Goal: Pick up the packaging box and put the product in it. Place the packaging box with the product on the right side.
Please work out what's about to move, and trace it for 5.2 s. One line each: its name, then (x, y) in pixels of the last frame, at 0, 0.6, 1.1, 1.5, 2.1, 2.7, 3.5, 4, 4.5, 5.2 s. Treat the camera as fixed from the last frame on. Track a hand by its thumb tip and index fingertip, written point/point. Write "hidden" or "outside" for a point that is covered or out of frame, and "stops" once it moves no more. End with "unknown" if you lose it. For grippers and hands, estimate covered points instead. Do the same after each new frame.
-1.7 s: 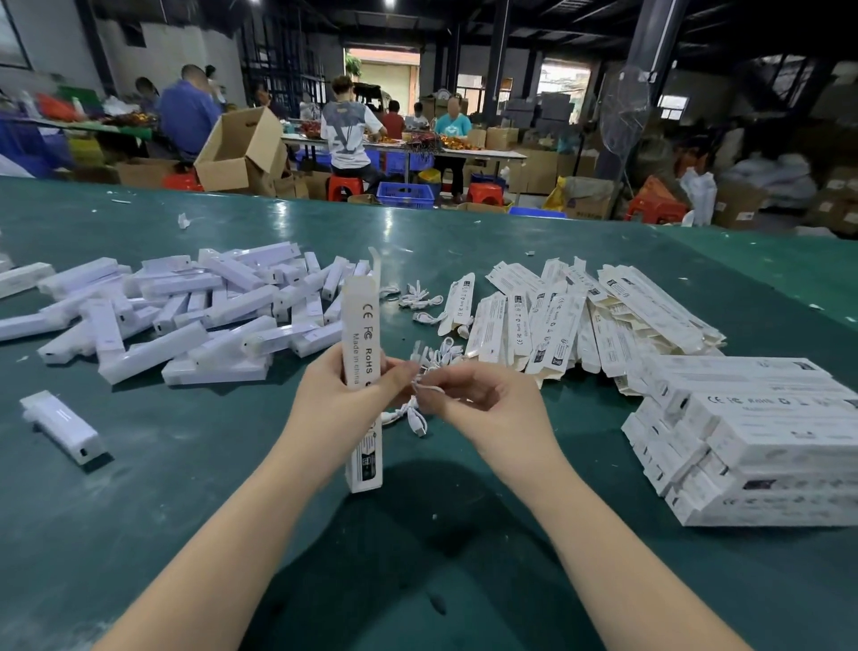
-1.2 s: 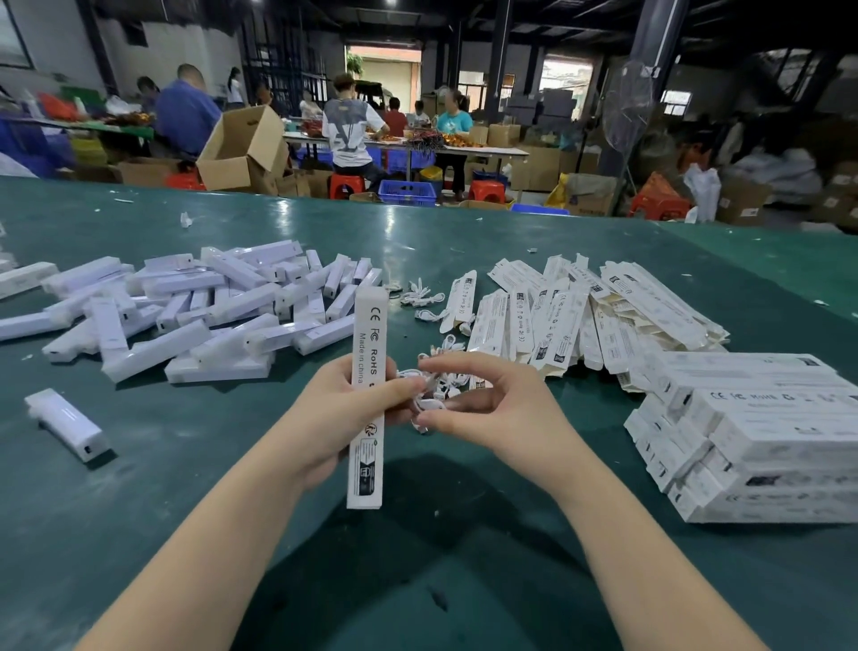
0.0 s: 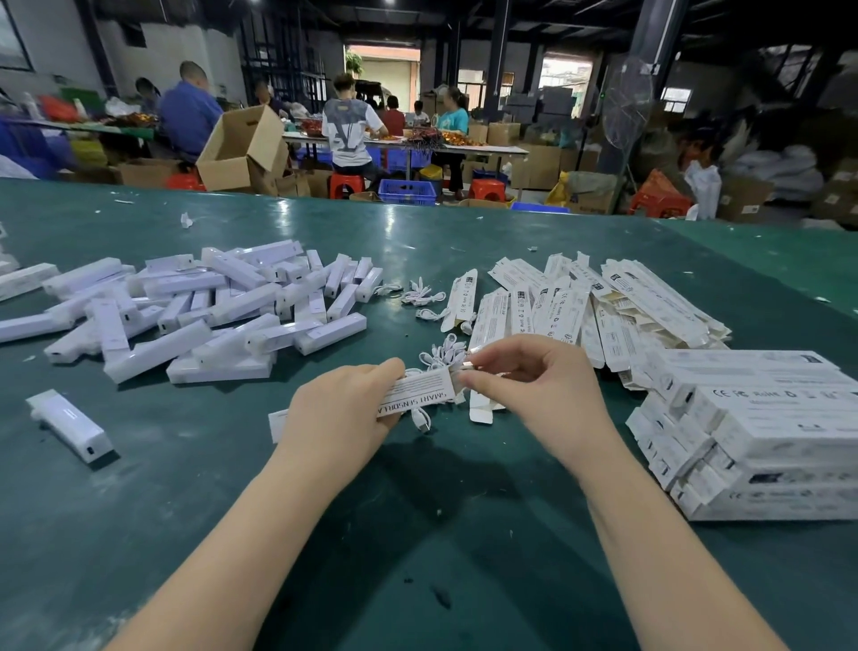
white printed packaging box: (365, 404) (359, 410) (364, 405) (350, 396) (364, 398) (369, 400) (448, 369) (557, 366) (603, 396) (605, 401)
left hand: (393, 400)/(387, 385) (396, 399)/(380, 390) (398, 399)/(381, 392) (379, 389)/(366, 382) (396, 390)/(387, 382) (401, 394)/(386, 389) (430, 396)/(409, 390) (442, 397)/(431, 350) (422, 399)/(435, 394) (392, 405)/(389, 381)
right hand: (456, 381)/(468, 367) (452, 385)/(458, 380) (449, 378)/(442, 371) (429, 394)/(410, 348) (451, 355)/(451, 353) (443, 362)/(445, 370) (505, 347)/(513, 313) (552, 386)/(512, 335) (558, 396)/(551, 389) (476, 403)/(469, 387)

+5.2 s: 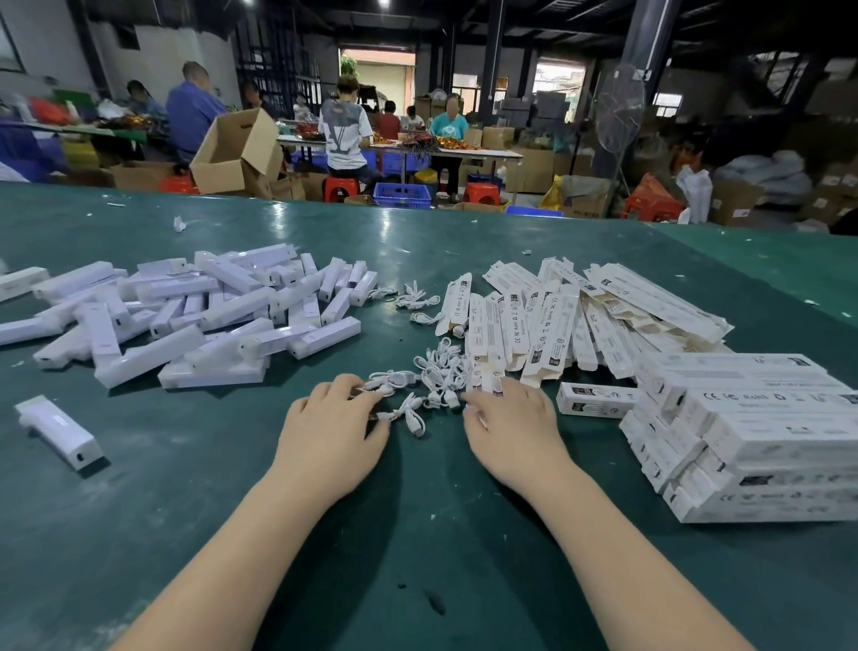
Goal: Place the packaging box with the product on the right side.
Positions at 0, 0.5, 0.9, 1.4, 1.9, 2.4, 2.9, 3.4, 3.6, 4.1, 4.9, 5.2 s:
white printed packaging box: (552, 333) (552, 328) (510, 301) (487, 309) (369, 355) (322, 366) (327, 366) (324, 365) (321, 362) (316, 364) (326, 370) (334, 370)
flat white box blank: (483, 349) (483, 340) (399, 323) stops
white light bar: (231, 345) (231, 345) (231, 345) (212, 360) (248, 406) stops
left hand: (386, 409)/(383, 384) (332, 376)/(309, 344) (291, 345)/(253, 303) (259, 369)/(253, 355) (407, 344)/(392, 325) (348, 323)/(353, 335) (351, 327)/(358, 334) (356, 328)/(362, 330) (358, 326)/(360, 325) (340, 323)/(355, 318) (357, 325)/(369, 325) (361, 327)/(372, 333)
right hand: (470, 406)/(463, 391) (513, 396)/(512, 397) (558, 354)/(552, 342) (536, 358)/(532, 339) (446, 397)/(430, 365) (427, 388)/(410, 374) (428, 401)/(431, 391) (435, 400)/(433, 378) (430, 398)/(431, 370) (429, 410)/(408, 361) (419, 388)/(437, 387) (415, 399)/(412, 376)

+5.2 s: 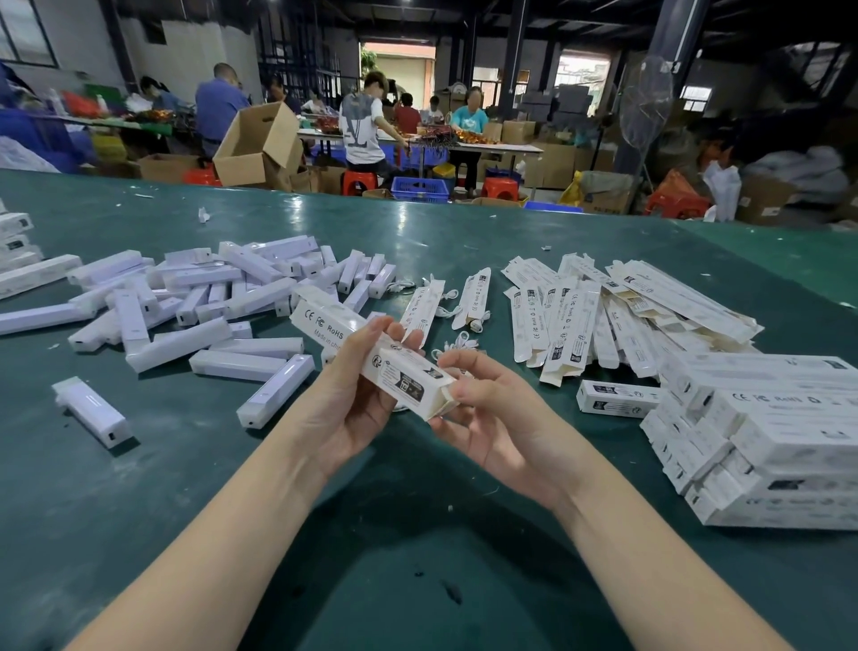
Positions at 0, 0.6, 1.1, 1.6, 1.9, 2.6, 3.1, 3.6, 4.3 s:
white printed packaging box: (371, 352) (378, 356) (394, 365) (331, 321) (348, 319) (437, 369) (443, 367) (451, 376) (445, 372)
white light bar: (276, 391) (276, 391) (276, 391) (339, 367) (371, 355) (601, 308) (576, 316) (526, 321) hidden
left hand: (384, 317)/(395, 323) (389, 318)/(403, 321) (411, 329)/(425, 337) (312, 359)/(295, 356) (369, 369)/(345, 369) (442, 400)/(404, 397) (448, 401)/(419, 405) (457, 412)/(435, 407) (450, 407)/(425, 404)
right hand: (437, 389)/(435, 366) (437, 374)/(441, 333) (432, 391)/(442, 335) (428, 402)/(446, 318) (425, 409)/(439, 330) (559, 306)/(587, 286) (518, 327)/(569, 295) (516, 332)/(511, 296) (502, 334)/(505, 328)

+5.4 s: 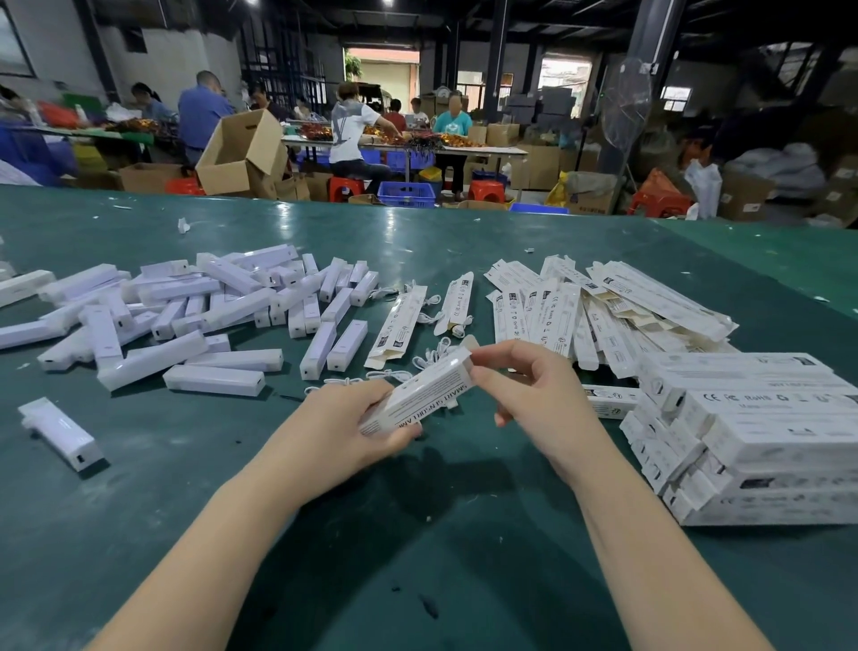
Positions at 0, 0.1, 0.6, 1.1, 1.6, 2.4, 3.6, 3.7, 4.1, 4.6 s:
white printed packaging box: (409, 399) (412, 395) (369, 351) (363, 369) (362, 380) (396, 393) (385, 382) (389, 384) (392, 392) (385, 388)
coiled white cable: (386, 414) (386, 414) (386, 414) (412, 392) (420, 405) (454, 355) hidden hidden hidden hidden
left hand: (419, 422)/(383, 424) (418, 419)/(391, 419) (362, 388)/(346, 389) (406, 391)/(393, 388) (415, 408)/(387, 403) (405, 415)/(386, 394) (398, 396)/(377, 381) (401, 399)/(370, 393) (410, 409)/(375, 398) (398, 401)/(368, 394)
right hand: (467, 364)/(462, 358) (467, 365)/(458, 370) (430, 425)/(405, 394) (414, 414)/(402, 379) (403, 431)/(405, 381) (451, 372)/(455, 343) (433, 360)/(436, 350) (439, 351)/(437, 359) (450, 370)/(448, 360) (450, 373)/(428, 360)

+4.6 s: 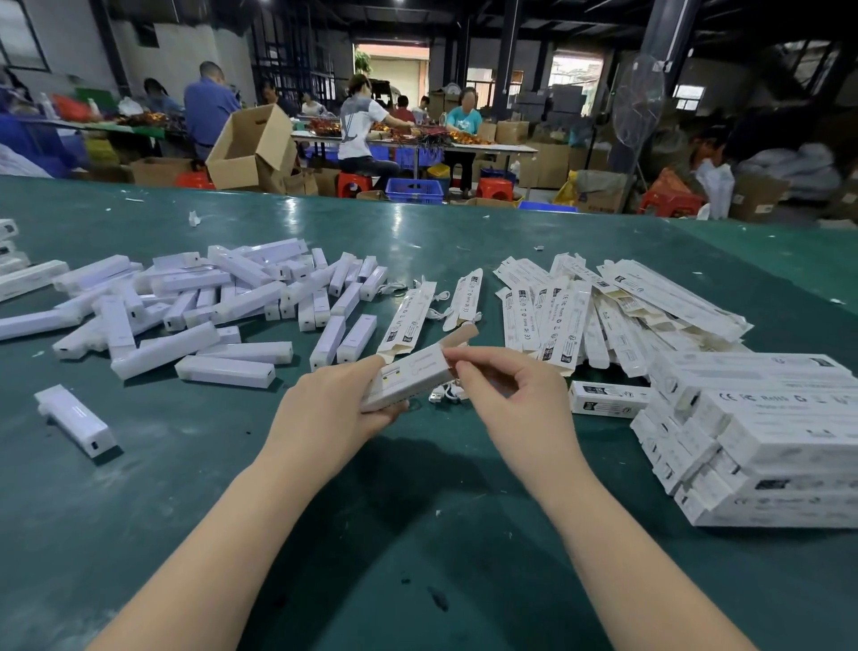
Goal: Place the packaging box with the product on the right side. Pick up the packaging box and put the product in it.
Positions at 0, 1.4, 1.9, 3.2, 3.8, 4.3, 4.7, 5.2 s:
white printed packaging box: (395, 383) (409, 393) (415, 394) (441, 363) (587, 379) (601, 384) (610, 384) (610, 384)
white light bar: (225, 372) (225, 372) (225, 372) (225, 372) (225, 372) (225, 372) (225, 372) (247, 384)
left hand: (408, 396)/(377, 388) (445, 417)/(433, 398) (443, 413)/(428, 407) (426, 376)/(429, 383) (431, 384)/(443, 400) (416, 383)/(430, 399) (296, 378)/(282, 340) (314, 361)/(310, 382)
right hand: (461, 368)/(440, 354) (462, 346)/(446, 320) (455, 348)/(445, 323) (478, 375)/(461, 305) (572, 401)/(552, 353) (564, 395)/(545, 371) (475, 391)/(477, 351) (501, 381)/(518, 352)

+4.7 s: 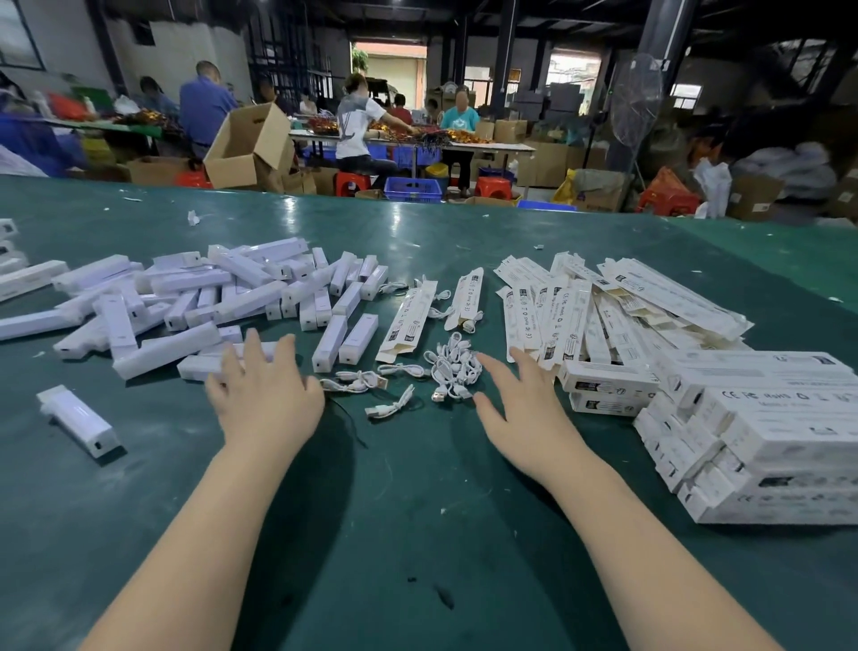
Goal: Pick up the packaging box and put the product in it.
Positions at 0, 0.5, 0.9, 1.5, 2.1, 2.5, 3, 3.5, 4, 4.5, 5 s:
white printed packaging box: (566, 323) (564, 323) (549, 324) (515, 364) (343, 336) (329, 340) (329, 338) (319, 341) (345, 341) (399, 369) (314, 301)
white light bar: (214, 368) (252, 384) (243, 387) (262, 394) (262, 394) (262, 394) (262, 394) (262, 394) (262, 394) (262, 394) (310, 409)
left hand: (300, 378)/(285, 339) (317, 360)/(313, 381) (326, 351)/(326, 381) (365, 360)/(378, 382) (401, 338)/(418, 335) (377, 323)/(400, 341) (379, 327)/(396, 336) (363, 315)/(387, 328) (375, 326)/(404, 333) (417, 342)/(446, 371) (308, 349)/(300, 358)
right hand: (478, 390)/(480, 349) (504, 379)/(520, 351) (511, 372)/(513, 361) (475, 398)/(495, 373) (424, 383)/(410, 367) (420, 385)/(413, 371) (427, 386)/(425, 391) (425, 383)/(407, 377) (422, 382)/(421, 385) (399, 425)/(434, 398) (411, 423)/(424, 435)

